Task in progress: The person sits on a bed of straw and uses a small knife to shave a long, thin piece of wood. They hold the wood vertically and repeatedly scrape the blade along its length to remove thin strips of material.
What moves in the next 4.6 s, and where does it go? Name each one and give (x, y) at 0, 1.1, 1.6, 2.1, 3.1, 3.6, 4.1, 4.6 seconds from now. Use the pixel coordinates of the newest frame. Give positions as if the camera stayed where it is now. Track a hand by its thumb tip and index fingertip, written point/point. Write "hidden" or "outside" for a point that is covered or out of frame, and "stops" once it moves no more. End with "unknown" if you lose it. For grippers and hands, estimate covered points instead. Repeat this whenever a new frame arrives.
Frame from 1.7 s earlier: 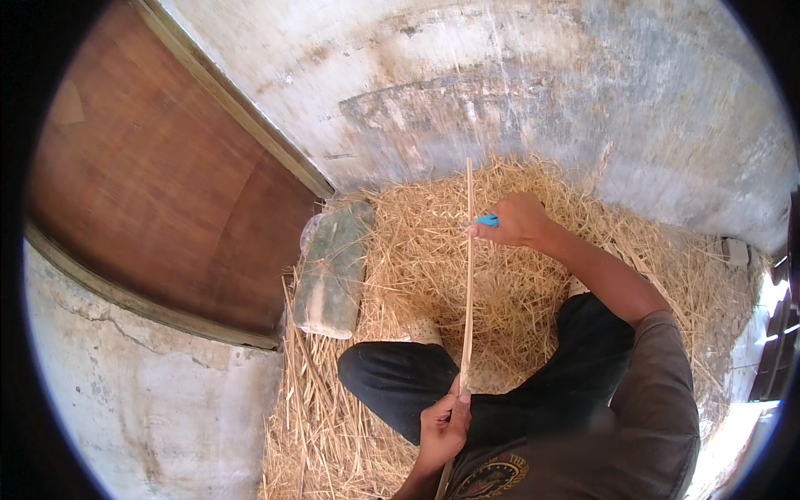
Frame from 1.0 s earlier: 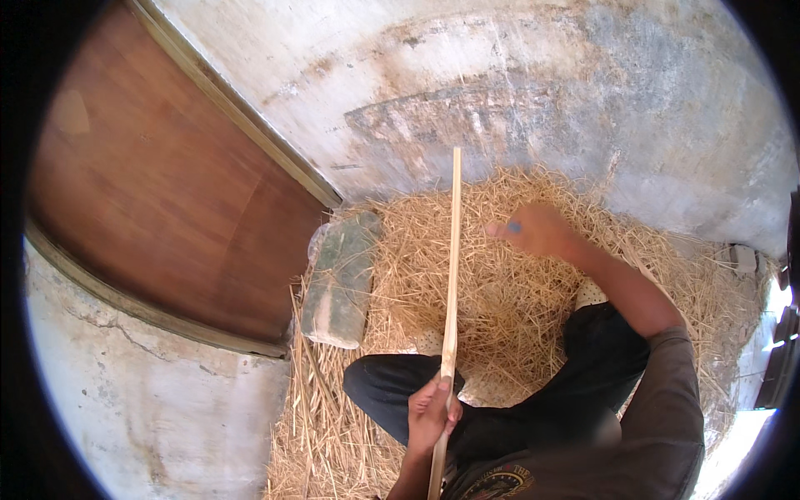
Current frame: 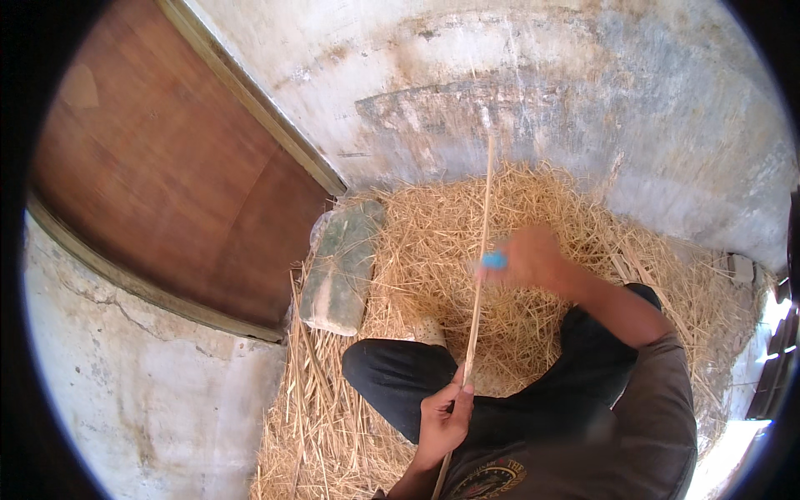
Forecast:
long thin bamboo strip: (474, 327) (479, 320) (495, 318) (461, 291) (466, 306) (473, 318) (483, 326) (498, 328)
blue utility knife: (495, 261) (508, 232) (549, 153) (487, 291) (481, 305) (490, 278) (510, 226) (563, 148)
left hand: (470, 387)/(467, 362) (474, 391)/(472, 374) (478, 390)/(482, 372) (449, 365)/(457, 345) (460, 373)/(466, 352) (469, 377)/(472, 354) (473, 387)/(477, 364) (472, 407)/(479, 385)
right hand: (472, 283)/(514, 267) (487, 243)/(526, 243) (527, 146)/(555, 176) (472, 310)/(514, 291) (464, 321)/(503, 295) (472, 303)/(510, 278) (486, 242)/(527, 236) (540, 139)/(569, 169)

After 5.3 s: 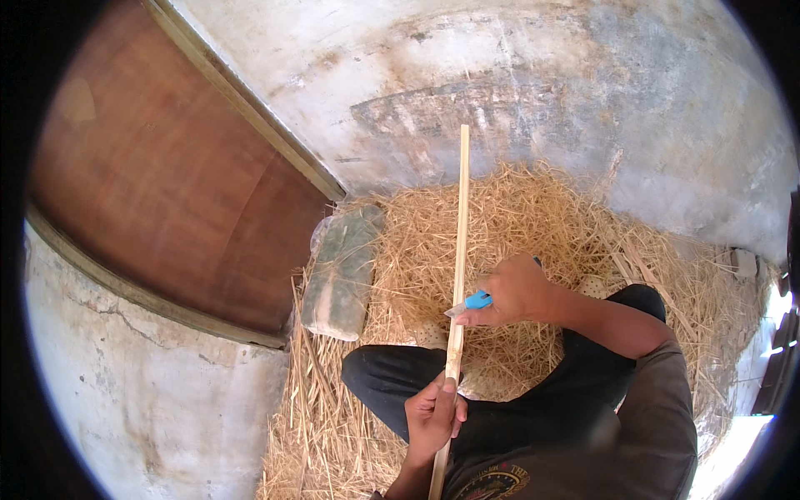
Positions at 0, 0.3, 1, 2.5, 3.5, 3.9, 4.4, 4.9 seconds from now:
long thin bamboo strip: (458, 315) (459, 316) (467, 316) (466, 320) (497, 322) (463, 311) (460, 315) (480, 326)
blue utility knife: (480, 300) (478, 288) (498, 221) (483, 275) (580, 153) (489, 291) (482, 296) (511, 228)
left hand: (450, 381)/(462, 367) (456, 382)/(464, 365) (461, 396)/(468, 377) (471, 387)/(472, 368) (473, 413)/(484, 399) (453, 380)/(468, 367) (453, 388)/(466, 376) (459, 405)/(474, 396)
right hand: (464, 315)/(509, 289) (464, 310)/(505, 285) (478, 236)/(521, 227) (468, 282)/(507, 266) (555, 139)/(579, 174) (471, 307)/(516, 284) (466, 325)/(505, 290) (488, 244)/(527, 246)

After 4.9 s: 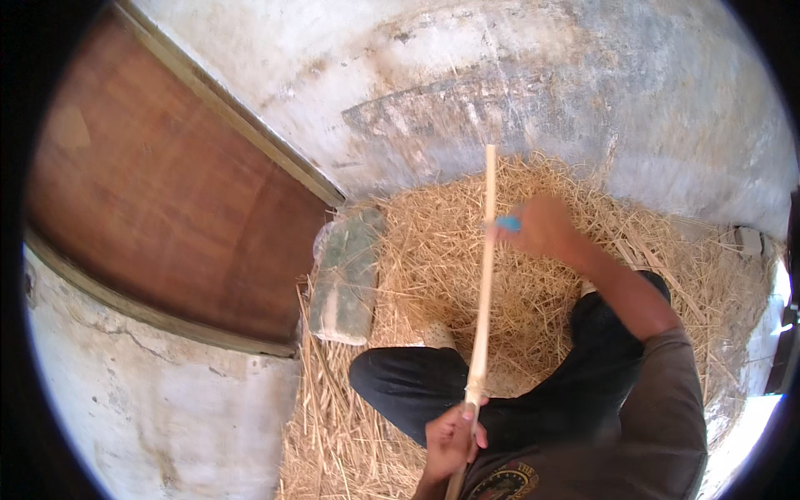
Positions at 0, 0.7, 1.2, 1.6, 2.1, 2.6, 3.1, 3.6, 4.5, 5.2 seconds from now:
long thin bamboo strip: (482, 325) (464, 323) (470, 316) (451, 303) (459, 305) (468, 316) (464, 321) (487, 322) (468, 319) (474, 325)
blue utility knife: (509, 224) (485, 279) (498, 170) (519, 161) (485, 287) (492, 264) (485, 295) (514, 203) (495, 302) (502, 244)
left hand: (465, 405)/(481, 395) (456, 401)/(473, 391) (462, 394)/(478, 384) (445, 384)/(464, 376) (445, 369)/(470, 360) (453, 378)/(475, 367) (449, 379)/(470, 367) (467, 386)/(492, 379) (458, 384)/(477, 376) (459, 391)/(479, 382)
right hand: (486, 241)/(526, 241) (470, 292)/(509, 270) (481, 181)/(522, 174) (497, 154)/(534, 174) (468, 309)/(506, 279) (472, 296)/(509, 275) (471, 296)/(505, 275) (492, 219)/(528, 209) (480, 330)/(517, 299) (479, 264)/(516, 248)

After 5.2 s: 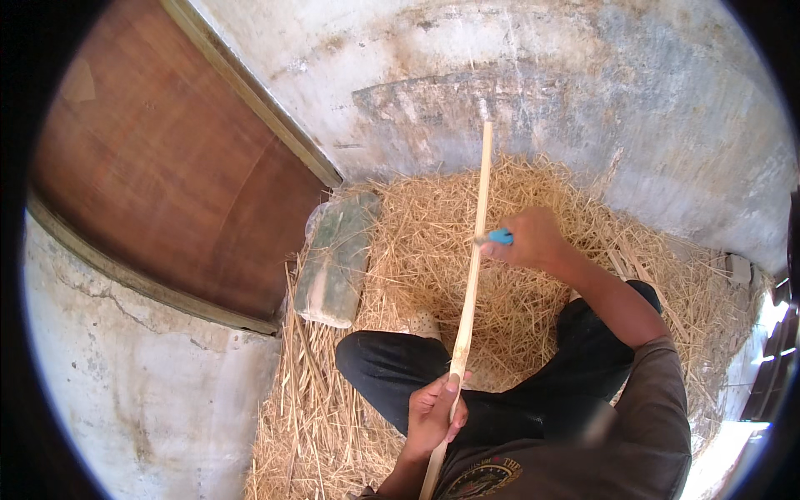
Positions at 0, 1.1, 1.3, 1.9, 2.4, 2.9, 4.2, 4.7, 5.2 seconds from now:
long thin bamboo strip: (468, 315) (481, 307) (483, 308) (494, 314) (459, 308) (450, 308) (492, 306) (475, 300) (473, 319)
blue utility knife: (501, 237) (525, 170) (531, 162) (547, 146) (550, 177) (480, 283) (533, 157) (513, 279) (507, 214)
left hand: (448, 380)/(469, 373) (454, 393)/(474, 386) (456, 397)/(478, 389) (462, 403)/(482, 394) (445, 379)/(461, 374) (433, 365)/(457, 357) (462, 389)/(485, 383) (465, 364)/(479, 351) (465, 380)/(476, 365)
right hand: (478, 255)/(514, 244) (503, 178)/(541, 183) (508, 168)/(543, 171) (525, 148)/(556, 160) (523, 171)/(559, 198) (462, 301)/(501, 280) (510, 162)/(544, 177) (494, 294)/(525, 277) (482, 242)/(520, 240)

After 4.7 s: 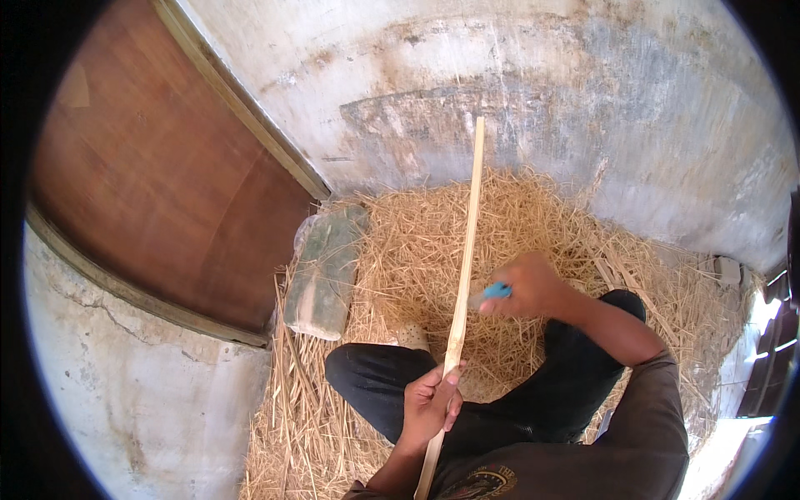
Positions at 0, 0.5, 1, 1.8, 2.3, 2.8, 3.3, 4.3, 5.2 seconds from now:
long thin bamboo strip: (460, 312) (458, 332) (496, 333) (320, 137) (309, 194) (466, 232) (471, 251) (434, 288) (453, 300)
blue utility knife: (498, 291) (491, 227) (562, 135) (528, 208) (523, 212) (522, 200) (513, 194) (458, 271) (482, 222)
left hand: (452, 375)/(465, 362) (452, 391)/(463, 376) (464, 422)/(475, 411) (365, 156)/(371, 153) (342, 178)/(343, 169) (429, 281)/(437, 269) (441, 344)/(444, 325) (441, 345)/(430, 328) (445, 394)/(446, 375)
right hand: (479, 307)/(510, 289) (466, 256)/(505, 252) (543, 120)/(560, 158) (509, 205)/(526, 224) (503, 212)/(513, 227) (497, 189)/(493, 210) (489, 185)/(496, 200) (444, 279)/(484, 260) (465, 238)/(501, 229)

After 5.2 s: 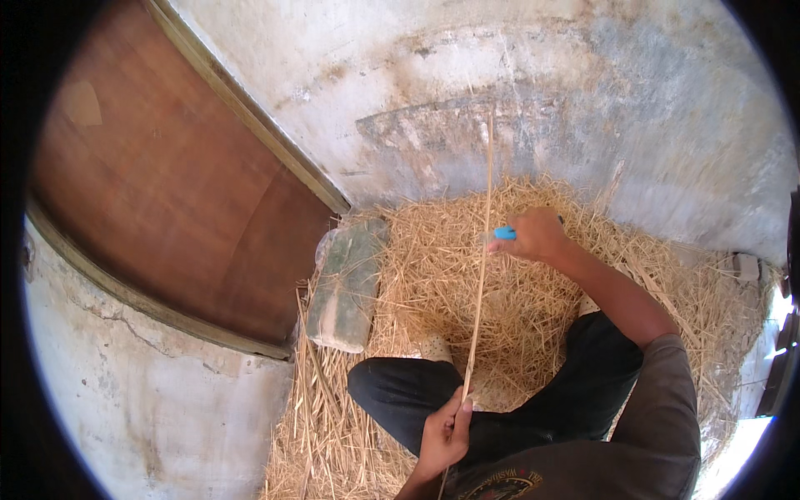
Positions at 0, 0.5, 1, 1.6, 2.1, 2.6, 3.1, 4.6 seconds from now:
long thin bamboo strip: (478, 312) (481, 329) (462, 307) (473, 309) (478, 309) (493, 310) (478, 297) (501, 313)
blue utility knife: (505, 234) (597, 194) (489, 316) (489, 311) (495, 293) (593, 141) (499, 310) (541, 176)
left hand: (469, 405)/(470, 386) (463, 424)/(478, 416) (460, 375)/(472, 363) (471, 388)/(468, 373) (471, 398)/(470, 381) (468, 419)/(482, 408) (469, 387)/(481, 373) (479, 413)/(480, 397)
right hand: (489, 250)/(524, 240) (577, 181)/(598, 206) (477, 341)/(512, 310) (475, 323)/(510, 300) (480, 299)/(516, 278) (569, 125)/(592, 156) (483, 339)/(518, 308) (516, 179)/(551, 192)

